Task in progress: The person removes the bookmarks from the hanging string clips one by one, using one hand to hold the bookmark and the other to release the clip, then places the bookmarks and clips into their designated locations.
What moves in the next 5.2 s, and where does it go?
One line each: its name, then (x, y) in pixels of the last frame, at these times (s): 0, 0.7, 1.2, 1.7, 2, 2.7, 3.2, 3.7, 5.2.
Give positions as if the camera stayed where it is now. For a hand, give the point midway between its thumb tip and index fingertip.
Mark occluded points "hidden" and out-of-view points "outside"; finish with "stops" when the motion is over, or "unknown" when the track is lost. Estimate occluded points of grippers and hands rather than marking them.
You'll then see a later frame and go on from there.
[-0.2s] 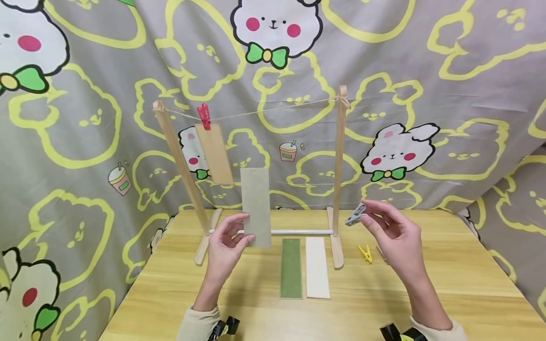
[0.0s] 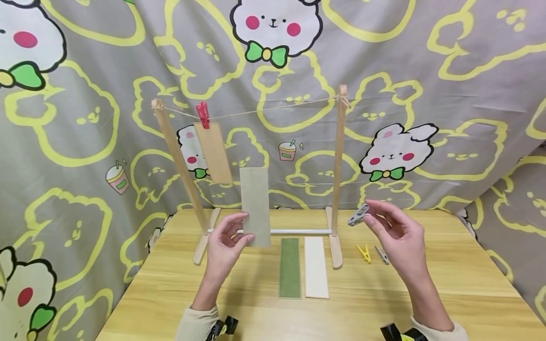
gray bookmark: (255, 207) (269, 214) (273, 219) (275, 227) (271, 230) (264, 239) (262, 246) (257, 248) (262, 260)
gray clothespin: (358, 215) (376, 213) (386, 214) (393, 216) (397, 218) (401, 223) (403, 226) (401, 229) (412, 243)
left hand: (250, 228) (261, 233) (266, 236) (269, 244) (265, 247) (257, 255) (255, 262) (250, 264) (254, 274)
right hand: (369, 215) (387, 212) (397, 210) (402, 212) (405, 213) (409, 218) (411, 221) (410, 223) (415, 235)

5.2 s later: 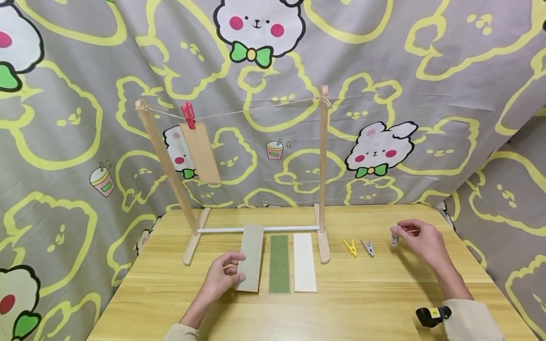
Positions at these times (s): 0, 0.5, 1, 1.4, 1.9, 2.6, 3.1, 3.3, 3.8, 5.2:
gray clothespin: (395, 237) (391, 242) (389, 246) stops
left hand: (244, 272) (245, 274) (247, 276) (248, 277) (247, 276) (244, 274) (242, 274) (242, 272) (240, 260) (217, 232)
right hand: (397, 228) (393, 232) (389, 238) (388, 241) (385, 242) (387, 243) (388, 238) (388, 234) (386, 230) (367, 214)

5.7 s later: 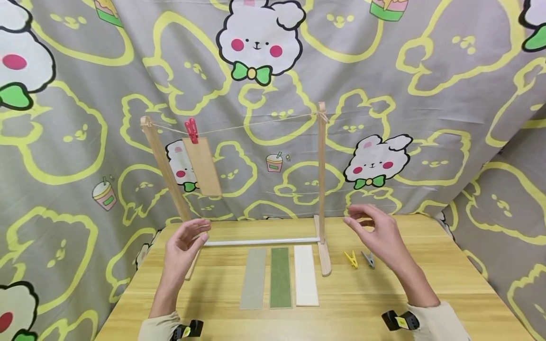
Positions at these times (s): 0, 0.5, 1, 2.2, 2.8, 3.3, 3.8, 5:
left hand: (204, 229) (192, 214) (189, 205) (191, 190) stops
right hand: (347, 216) (324, 204) (305, 194) (264, 162) (249, 153) (244, 144) (229, 134) (191, 118)

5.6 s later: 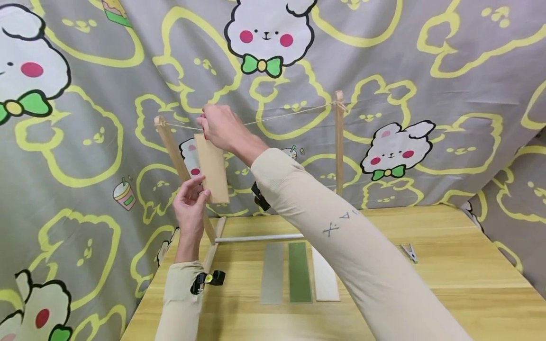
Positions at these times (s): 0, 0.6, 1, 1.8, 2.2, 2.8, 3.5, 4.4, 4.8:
tan bookmark: (212, 169) (208, 170) (207, 169) (209, 172) (209, 175) (210, 181) (216, 189) (222, 203) (220, 207)
red clothespin: (205, 128) (199, 129) (198, 126) (198, 110) (205, 109) (223, 120) (238, 142) (258, 159) (266, 166)
left hand: (204, 184) (201, 185) (200, 185) (203, 187) (202, 190) (203, 197) (207, 205) (214, 221) (214, 225)
right hand: (200, 121) (193, 119) (190, 113) (190, 95) (197, 101) (215, 112) (233, 132) (255, 152) (265, 160)

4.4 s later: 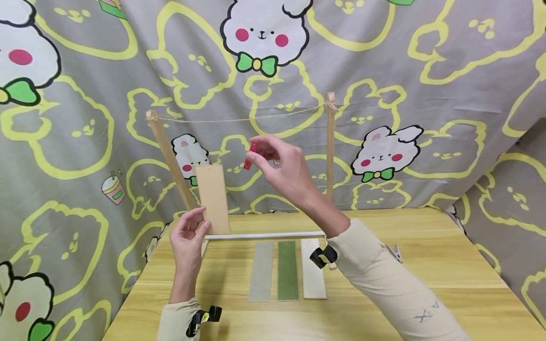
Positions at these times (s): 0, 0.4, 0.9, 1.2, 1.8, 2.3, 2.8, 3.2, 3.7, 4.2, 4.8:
tan bookmark: (213, 200) (212, 204) (215, 206) (216, 207) (219, 209) (219, 209) (220, 210) (221, 211) (231, 212) (232, 217) (229, 226)
red clothespin: (250, 156) (258, 163) (269, 177) (281, 185) (303, 199) (324, 208) (341, 211) (349, 211) (371, 206) (381, 204) (393, 206)
left hand: (205, 217) (205, 222) (206, 224) (207, 225) (211, 227) (211, 228) (212, 228) (214, 228) (221, 230) (222, 235) (220, 243)
right hand: (247, 149) (257, 157) (271, 172) (285, 182) (310, 197) (333, 208) (350, 211) (361, 211) (384, 205) (391, 202) (404, 202)

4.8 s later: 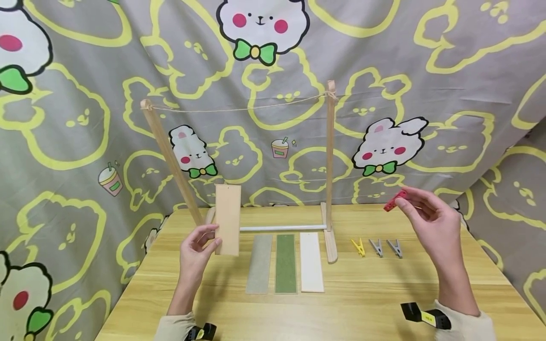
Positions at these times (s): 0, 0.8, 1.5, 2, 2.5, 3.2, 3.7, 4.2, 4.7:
tan bookmark: (227, 220) (226, 230) (224, 240) (226, 246) (229, 251) (229, 252) (229, 258) (230, 262) (231, 263)
red clothespin: (395, 201) (411, 203) (418, 210) (420, 216) (418, 221) (414, 231) (414, 236) (415, 239) (414, 244)
left hand: (217, 237) (217, 246) (214, 255) (215, 260) (219, 262) (220, 264) (220, 270) stops
right hand: (406, 197) (420, 201) (425, 205) (427, 210) (424, 215) (418, 225) (418, 228) (419, 231) (416, 236)

